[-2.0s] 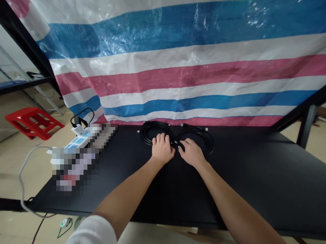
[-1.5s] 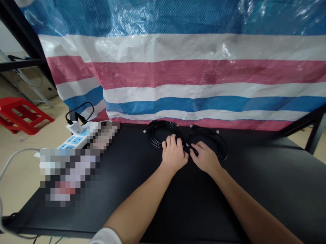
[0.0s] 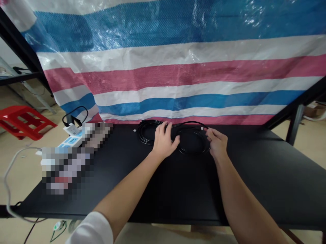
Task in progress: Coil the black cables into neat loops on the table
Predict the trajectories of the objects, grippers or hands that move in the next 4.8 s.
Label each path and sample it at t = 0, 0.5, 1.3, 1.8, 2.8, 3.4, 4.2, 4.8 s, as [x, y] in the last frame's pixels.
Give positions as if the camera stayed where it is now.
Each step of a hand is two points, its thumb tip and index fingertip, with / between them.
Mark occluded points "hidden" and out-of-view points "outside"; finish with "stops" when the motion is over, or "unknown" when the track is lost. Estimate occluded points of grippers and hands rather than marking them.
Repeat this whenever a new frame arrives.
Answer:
black cable: [191, 138] [193, 137] [172, 136] [182, 126] [182, 128] [176, 139] [172, 138] [158, 131]
left hand: [176, 136]/[172, 125] [166, 112]/[157, 129] [113, 124]/[118, 135] [102, 127]/[107, 138] [143, 128]/[141, 145] [154, 131]/[152, 148] [155, 131]/[157, 144] [144, 128]/[143, 127]
right hand: [205, 128]/[203, 130] [220, 129]/[220, 131] [220, 130]/[221, 132] [242, 128]/[241, 135] [186, 138]/[198, 135] [200, 124]/[193, 141] [187, 129]/[184, 139] [167, 129]/[166, 132]

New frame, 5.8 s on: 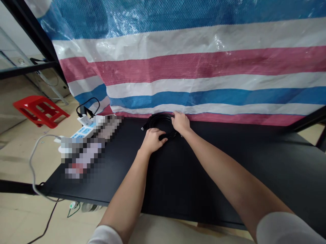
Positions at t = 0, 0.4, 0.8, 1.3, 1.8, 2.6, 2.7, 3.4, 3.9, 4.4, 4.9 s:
black cable: [162, 125] [162, 125] [175, 134] [202, 142] [208, 135] [210, 133] [210, 133] [209, 132] [206, 135] [205, 133] [184, 135]
bundle of coiled black cables: [161, 127] [162, 127] [176, 135] [209, 144] [219, 138] [238, 135] stops
left hand: [168, 140]/[168, 135] [160, 134]/[162, 134] [146, 130]/[147, 127] [156, 133]/[157, 132] [164, 139]/[165, 139] [156, 137]/[155, 138] [157, 137]/[155, 138] [159, 135]/[157, 135] [188, 147]/[183, 136] [172, 134]/[172, 133] [150, 129]/[147, 125]
right hand: [172, 118]/[170, 116] [161, 132]/[162, 133] [173, 149]/[176, 143] [203, 158]/[206, 155] [204, 146]/[209, 146] [227, 133]/[224, 132] [228, 133]/[226, 131] [231, 130]/[225, 130] [225, 131]/[219, 128] [235, 131]/[227, 125] [226, 132]/[223, 132]

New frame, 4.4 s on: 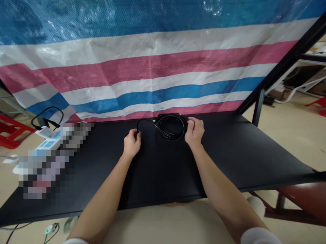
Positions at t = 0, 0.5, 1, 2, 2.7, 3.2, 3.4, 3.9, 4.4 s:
black cable: [167, 127] [151, 132] [150, 131] [150, 123] [151, 120] [150, 129] [148, 131] [159, 127] [159, 128]
left hand: [139, 133]/[139, 132] [117, 132]/[113, 129] [110, 134]/[108, 131] [108, 129]/[109, 130] [119, 129]/[118, 137] [133, 127]/[131, 140] [132, 128]/[130, 139] [127, 130]/[127, 136] [102, 132]/[87, 131]
right hand: [188, 122]/[184, 118] [187, 124]/[186, 124] [190, 121]/[191, 123] [175, 117]/[182, 122] [162, 121]/[170, 123] [174, 120]/[165, 131] [156, 128]/[159, 133] [177, 113]/[175, 127] [175, 114]/[174, 128]

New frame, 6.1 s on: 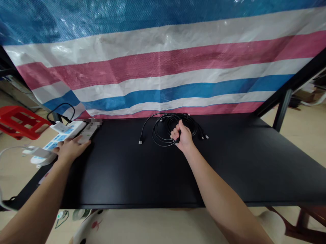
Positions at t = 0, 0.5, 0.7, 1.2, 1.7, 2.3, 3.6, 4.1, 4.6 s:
black cable: [164, 130] [164, 130] [164, 130] [160, 135] [158, 131] [152, 125] [145, 125] [149, 126] [149, 126]
black cable: hidden hidden hidden hidden hidden hidden [179, 125] [189, 123] [181, 124]

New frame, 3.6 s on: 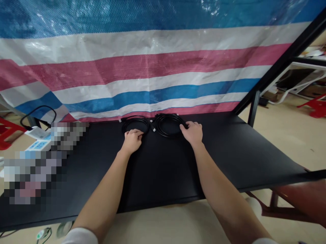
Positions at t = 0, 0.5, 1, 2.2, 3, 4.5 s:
black cable: [135, 127] [164, 124] stops
black cable: [169, 125] [177, 123] [170, 124] [172, 119] [194, 119] [189, 119]
left hand: [140, 136]/[146, 136] [148, 132]/[144, 124] [158, 130]/[156, 130] [131, 127]/[135, 131] [155, 119]/[158, 126] [153, 122]/[154, 131]
right hand: [181, 125]/[183, 124] [193, 115]/[190, 116] [189, 118]/[182, 120] [194, 120]/[206, 122] [236, 113]/[237, 122] [221, 107]/[215, 125]

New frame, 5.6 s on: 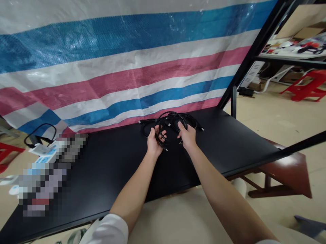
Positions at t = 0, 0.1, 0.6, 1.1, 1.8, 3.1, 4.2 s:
black cable: [170, 131] [169, 132] [166, 130] [164, 133] [156, 128] [153, 129] [153, 128]
left hand: [154, 125]/[158, 126] [158, 126]/[153, 122] [156, 128]/[154, 126] [158, 126]/[151, 133] [146, 131]/[146, 122] [84, 156]/[81, 150] [81, 156]/[82, 152]
right hand: [177, 120]/[181, 129] [178, 119]/[181, 131] [171, 127]/[173, 124] [172, 128]/[172, 126] [163, 126]/[164, 128] [163, 128]/[161, 123] [163, 128]/[161, 123]

